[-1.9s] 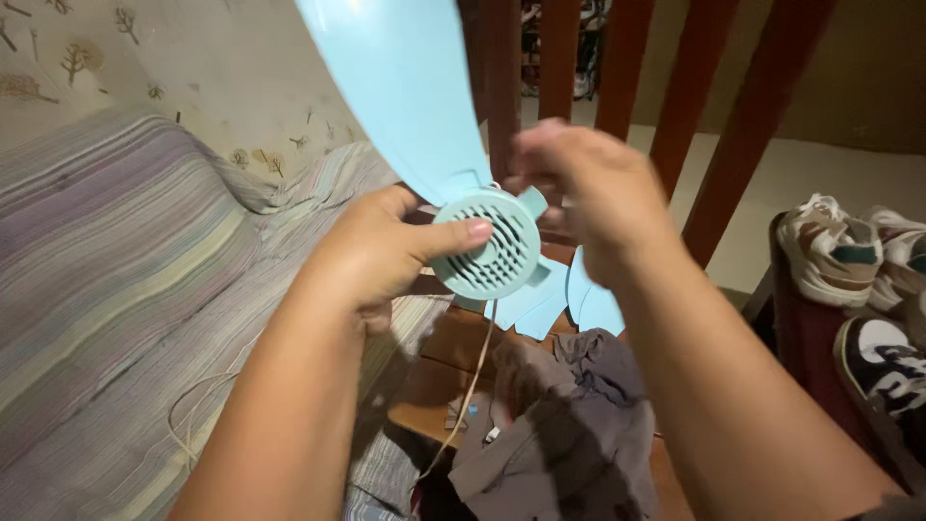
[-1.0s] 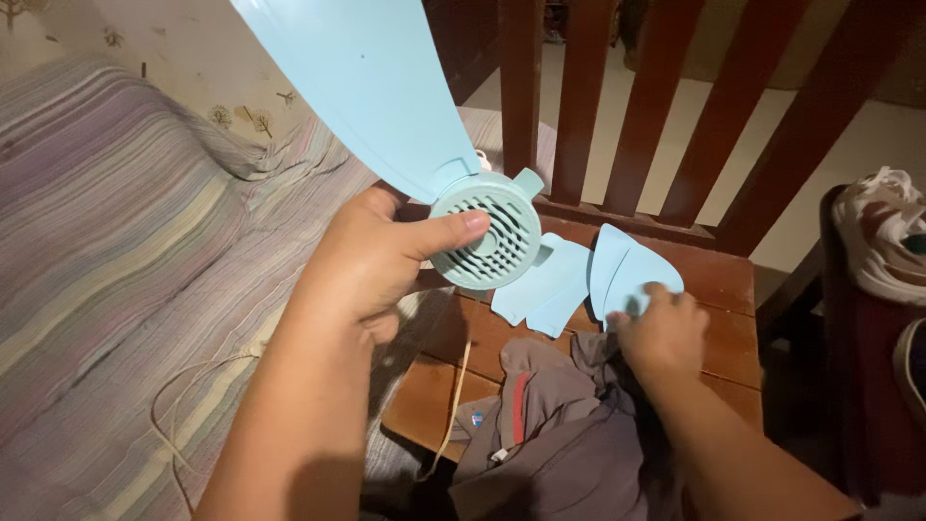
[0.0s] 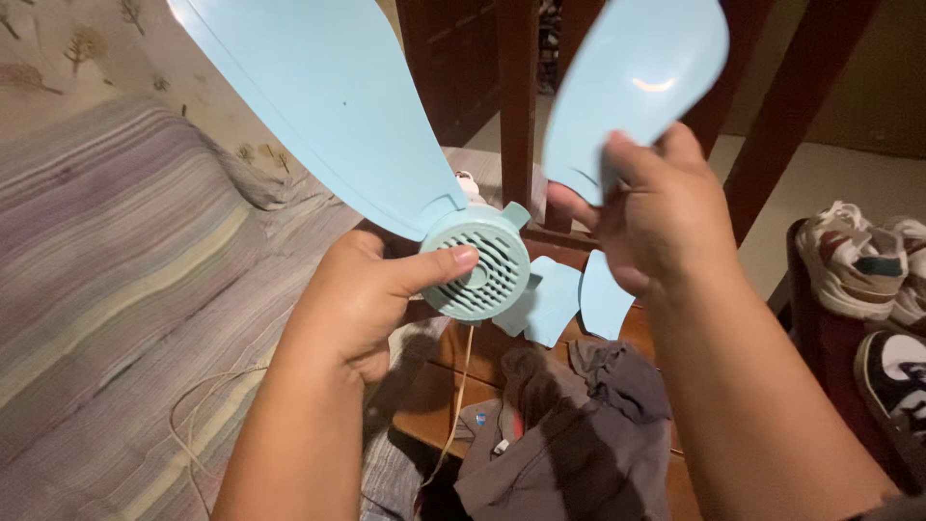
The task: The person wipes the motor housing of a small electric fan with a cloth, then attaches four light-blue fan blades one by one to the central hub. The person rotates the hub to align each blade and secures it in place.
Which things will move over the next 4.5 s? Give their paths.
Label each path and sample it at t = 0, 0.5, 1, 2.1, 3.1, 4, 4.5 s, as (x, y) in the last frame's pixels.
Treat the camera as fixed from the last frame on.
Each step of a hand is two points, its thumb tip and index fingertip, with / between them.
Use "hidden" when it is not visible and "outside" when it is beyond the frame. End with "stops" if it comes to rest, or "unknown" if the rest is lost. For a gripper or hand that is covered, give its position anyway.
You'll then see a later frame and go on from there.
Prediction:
small electric fan with round mint-green hub: (475, 266) (473, 277) (465, 269) (466, 251) (460, 261) (454, 279) (460, 267)
light-blue fan blade: (634, 90) (580, 68) (574, 51) (548, 15) (512, 37) (504, 56) (461, 70)
left hand: (465, 254)/(452, 235) (460, 259)/(455, 235) (443, 244)/(436, 233) (443, 226)/(454, 196) (422, 183)/(430, 180) (420, 193)/(439, 195) (417, 193)/(456, 203)
right hand: (619, 135)/(622, 119) (554, 139)/(556, 125) (550, 139)/(552, 115) (524, 132)/(507, 141) (500, 162)/(492, 168) (490, 169)/(471, 174) (533, 158)/(490, 168)

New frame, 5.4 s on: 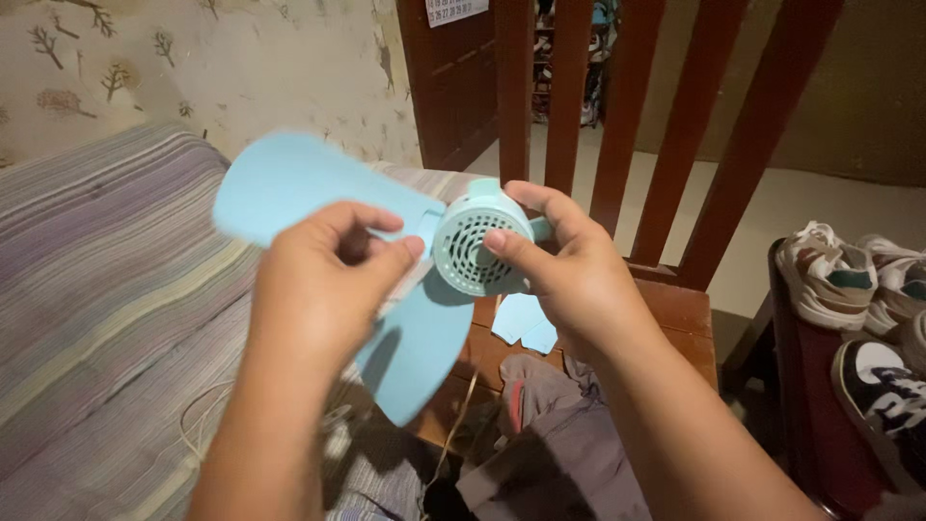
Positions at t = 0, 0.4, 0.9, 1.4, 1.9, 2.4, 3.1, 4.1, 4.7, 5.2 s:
small electric fan with round mint-green hub: (482, 246) (486, 231) (452, 246) (450, 232) (444, 241) (454, 256) (482, 266) (517, 226) (472, 246) (464, 252)
light-blue fan blade: (311, 188) (299, 200) (256, 326) (278, 304) (274, 313) (258, 319) (237, 285) (333, 122) (281, 145) (266, 133)
light-blue fan blade: (584, 315) (584, 315) (584, 315) (603, 292) (620, 310) (582, 146) (458, 92) (635, 65) (580, 58) (533, 36)
left hand: (419, 246)/(401, 236) (440, 260)/(388, 173) (454, 270)/(417, 215) (454, 248)/(430, 205) (449, 258)/(419, 212) (454, 276)/(422, 214) (480, 282)/(445, 228) (495, 221)/(450, 184) (462, 241)/(370, 213) (452, 247)/(361, 195)
right hand: (490, 235)/(502, 196) (491, 221)/(502, 170) (588, 176)/(576, 166) (567, 351)/(582, 321) (621, 339)/(651, 317) (590, 212)/(607, 184) (524, 155)/(510, 154) (621, 142)/(601, 140) (550, 151)/(549, 142) (511, 137)/(506, 137)

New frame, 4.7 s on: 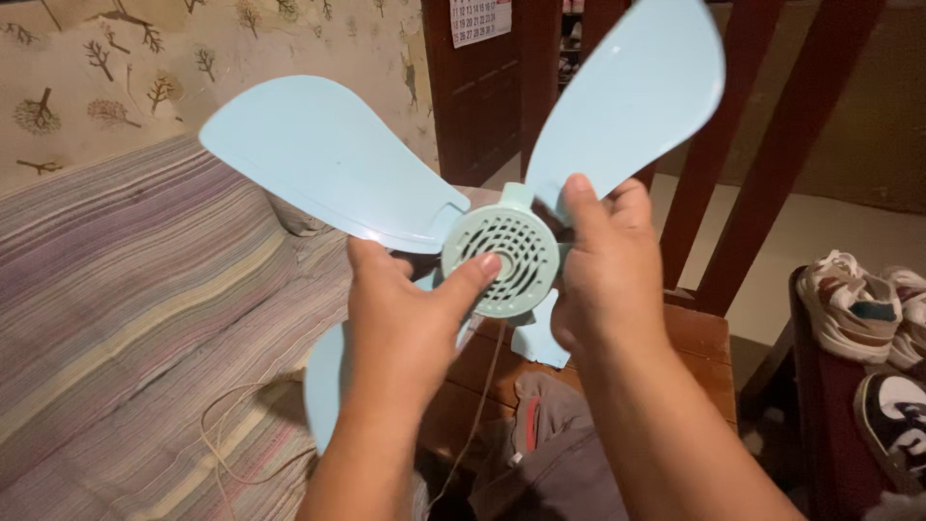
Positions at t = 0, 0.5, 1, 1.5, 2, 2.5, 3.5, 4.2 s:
small electric fan with round mint-green hub: (501, 262) (494, 268) (486, 270) (484, 274) (484, 279) (482, 268) (482, 276) (494, 263)
light-blue fan blade: (330, 159) (320, 149) (312, 148) (311, 142) (312, 134) (311, 140) (310, 131) (333, 139)
light-blue fan blade: (629, 104) (592, 89) (582, 94) (574, 93) (571, 97) (626, 96) (572, 99) (581, 81)
left hand: (492, 258)/(405, 226) (484, 263)/(400, 208) (479, 262)/(400, 204) (472, 266)/(392, 207) (477, 266)/(394, 197) (474, 260)/(393, 205) (474, 265)/(391, 195) (484, 260)/(407, 196)
right hand: (580, 176)/(579, 167) (545, 162)/(539, 160) (551, 158)/(551, 165) (538, 169)/(536, 167) (537, 177)/(530, 173) (562, 160)/(559, 184) (541, 171)/(535, 172) (552, 173)/(527, 176)

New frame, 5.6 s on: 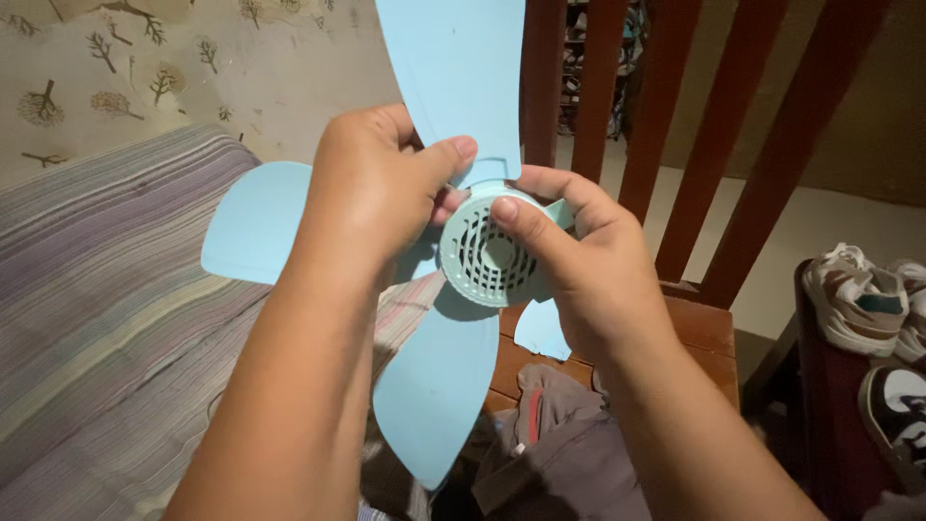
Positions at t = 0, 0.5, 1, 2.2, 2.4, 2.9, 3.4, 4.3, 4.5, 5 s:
small electric fan with round mint-green hub: (495, 249) (521, 243) (518, 245) (528, 212) (518, 222) (530, 216) (512, 223) (497, 221) stops
light-blue fan blade: (263, 224) (255, 244) (265, 245) (436, 220) (441, 238) (452, 286) (450, 301) (443, 283) (448, 287) (447, 291)
light-blue fan blade: (460, 80) (460, 82) (452, 84) (415, 100) (326, 103) (352, 120) (333, 131) (326, 167) (333, 173) (330, 179)
light-blue fan blade: (543, 330) (543, 330) (543, 330) (543, 330) (543, 330) (543, 330) (543, 330) (543, 330) (473, 291) (509, 319)
left hand: (471, 144)/(469, 150) (481, 116)/(462, 147) (482, 127)/(476, 136) (480, 210)/(453, 171) (511, 233)/(491, 93) (502, 244)/(433, 206) (481, 243)/(472, 206) (475, 238)/(462, 217) stops
right hand: (510, 204)/(514, 180) (510, 226)/(533, 161) (508, 228)/(532, 137) (498, 213)/(571, 101) (490, 235)/(561, 88) (494, 230)/(578, 71) (515, 206)/(556, 94) (547, 376)/(575, 335) (539, 367)/(568, 332) (570, 352)/(582, 348)

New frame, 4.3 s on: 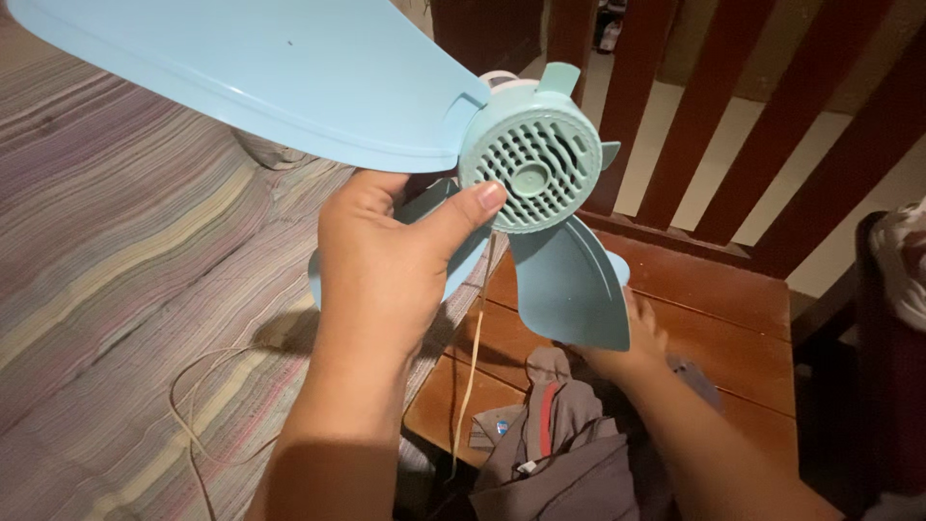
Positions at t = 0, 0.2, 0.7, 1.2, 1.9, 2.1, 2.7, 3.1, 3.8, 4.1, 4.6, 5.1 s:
small electric fan with round mint-green hub: (530, 165) (529, 166) (526, 168) (518, 173) (555, 207) (554, 205) (559, 210) (564, 210) (567, 205) (572, 220) (553, 202) (535, 170)
light-blue fan blade: (451, 253) (458, 260) (457, 265) (448, 271) (449, 311) (446, 314) (444, 323) (442, 333) (433, 340) (442, 348) (433, 335) (420, 330)
light-blue fan blade: (268, 75) (279, 85) (275, 95) (223, 72) outside outside outside outside outside outside outside (240, 8)
light-blue fan blade: (615, 269) (514, 297) (569, 343) (668, 247) outside outside outside outside outside outside outside outside
left hand: (497, 192)/(478, 158) (498, 187)/(479, 155) (494, 195)/(476, 163) (482, 202)/(460, 157) (508, 236)/(489, 178) (504, 230)/(483, 172) (509, 234)/(483, 175) (510, 236)/(480, 181) (511, 234)/(486, 167) (520, 241)/(499, 171) (499, 223)/(479, 171) (486, 208)/(432, 142)
right hand: (559, 337)/(592, 290) (551, 328)/(585, 288) (587, 311)/(600, 305) (669, 283)/(685, 266) outside outside (681, 13)/outside outside outside outside (673, 6)/outside (546, 153)/(548, 108)

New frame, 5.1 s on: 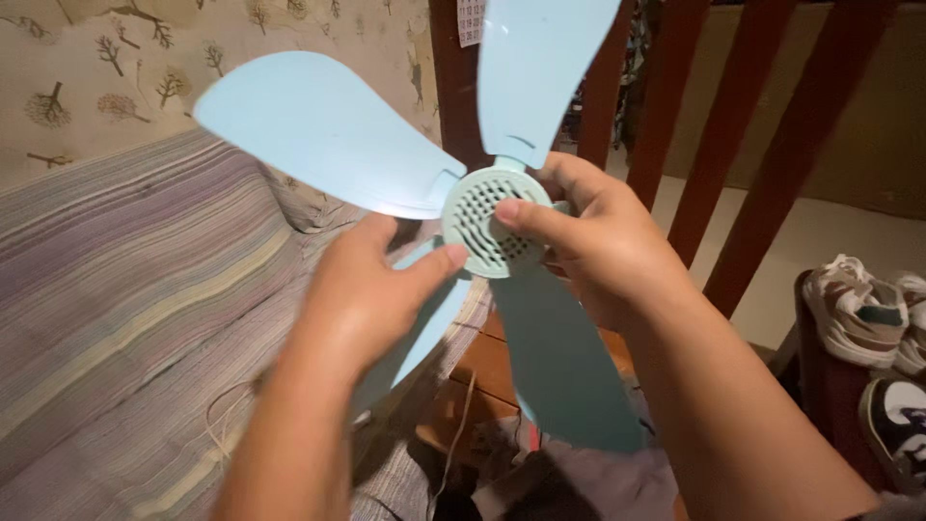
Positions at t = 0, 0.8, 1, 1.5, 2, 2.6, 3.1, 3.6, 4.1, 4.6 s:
small electric fan with round mint-green hub: (496, 223) (498, 232) (501, 224) (499, 245) (501, 236) (505, 234) (495, 216) (492, 214) (497, 230) (491, 235)
light-blue fan blade: (420, 330) (427, 343) (440, 336) (439, 371) (447, 341) (428, 359) (438, 319) (447, 282) hidden hidden
light-blue fan blade: (326, 133) (269, 174) (255, 186) (251, 216) (253, 190) (264, 180) (313, 132) (311, 107) (309, 139) (305, 141)
light-blue fan blade: (535, 72) (489, 76) (460, 83) (462, 90) (464, 83) (494, 87) (511, 76) (514, 77) (500, 83) (504, 90)
left hand: (464, 245)/(431, 206) (477, 152)/(468, 179) (464, 158)/(458, 185) (467, 117)/(473, 127) (462, 119)/(470, 134) (490, 184)/(467, 175) (489, 174)/(455, 121) (468, 143)/(470, 98) (468, 136)/(483, 141) (468, 125)/(477, 136)
right hand: (499, 212)/(507, 186) (495, 219)/(505, 169) (497, 222)/(510, 158) (501, 236)/(512, 150) (496, 229)/(522, 145) (506, 220)/(521, 132) (497, 202)/(525, 135) (489, 203)/(512, 126) (539, 133)/(524, 125) (529, 145)/(511, 142)

